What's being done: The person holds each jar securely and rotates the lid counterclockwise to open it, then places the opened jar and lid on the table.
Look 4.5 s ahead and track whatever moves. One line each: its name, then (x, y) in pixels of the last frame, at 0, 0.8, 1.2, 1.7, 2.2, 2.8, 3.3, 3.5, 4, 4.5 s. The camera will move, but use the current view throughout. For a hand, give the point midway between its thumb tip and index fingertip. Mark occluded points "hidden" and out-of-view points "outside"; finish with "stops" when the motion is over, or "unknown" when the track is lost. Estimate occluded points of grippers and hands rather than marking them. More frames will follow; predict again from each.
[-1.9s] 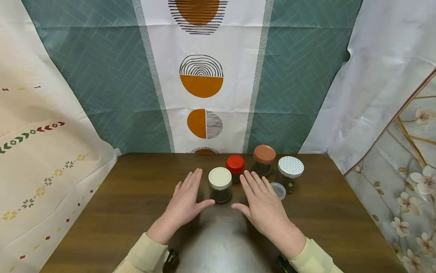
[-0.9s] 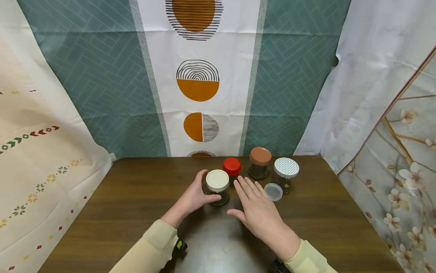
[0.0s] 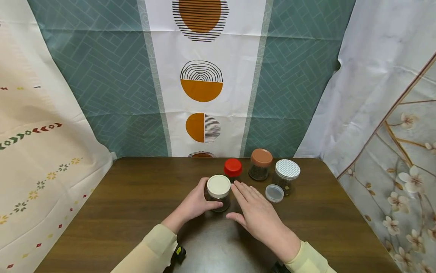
clear glass jar with brown contents: (219, 201) (215, 210) stops
cream jar lid: (219, 185) (214, 193) (215, 193) (217, 197) (220, 200) (223, 199) stops
left hand: (215, 192) (211, 202) (211, 203) (210, 207) (212, 208) stops
right hand: (228, 201) (229, 200) (230, 199) (225, 198) (217, 196) (218, 196) (220, 195) stops

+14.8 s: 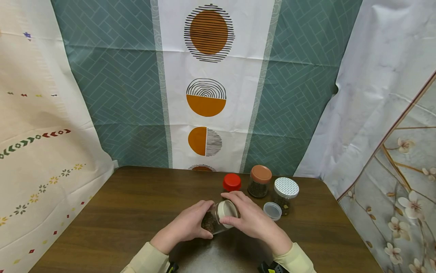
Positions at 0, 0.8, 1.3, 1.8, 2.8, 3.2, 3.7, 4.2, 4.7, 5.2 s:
clear glass jar with brown contents: (212, 220) (212, 220) (212, 220) (212, 220) (212, 219) (212, 219) (212, 219) (212, 220) (211, 217) (204, 214)
left hand: (212, 222) (212, 222) (212, 222) (213, 222) (212, 222) (213, 222) (212, 222) (211, 223) (210, 219) (201, 215)

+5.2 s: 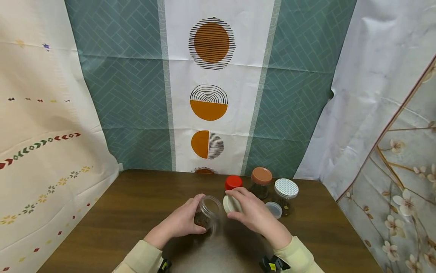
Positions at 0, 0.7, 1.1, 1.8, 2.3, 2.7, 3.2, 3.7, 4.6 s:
clear glass jar with brown contents: (207, 214) (191, 207) (183, 203) (172, 193) (170, 189) stops
cream jar lid: (231, 205) (219, 204) (211, 200) (201, 195) (197, 192) stops
left hand: (204, 215) (187, 207) (179, 203) (169, 194) (167, 191) stops
right hand: (225, 204) (213, 204) (206, 202) (197, 196) (193, 193) stops

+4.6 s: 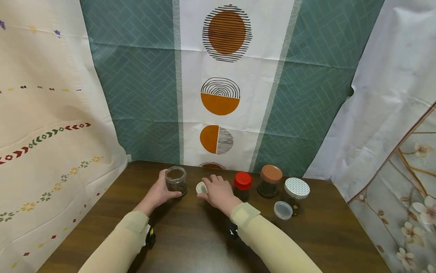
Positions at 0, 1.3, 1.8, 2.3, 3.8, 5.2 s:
small jar with red lid: (242, 185) (242, 185) (239, 183) (238, 183) (237, 208) (228, 221)
left hand: (173, 182) (191, 185) (205, 194) (210, 200) (214, 213) (219, 228)
right hand: (198, 189) (227, 185) (234, 185) (232, 185) (230, 205) (224, 218)

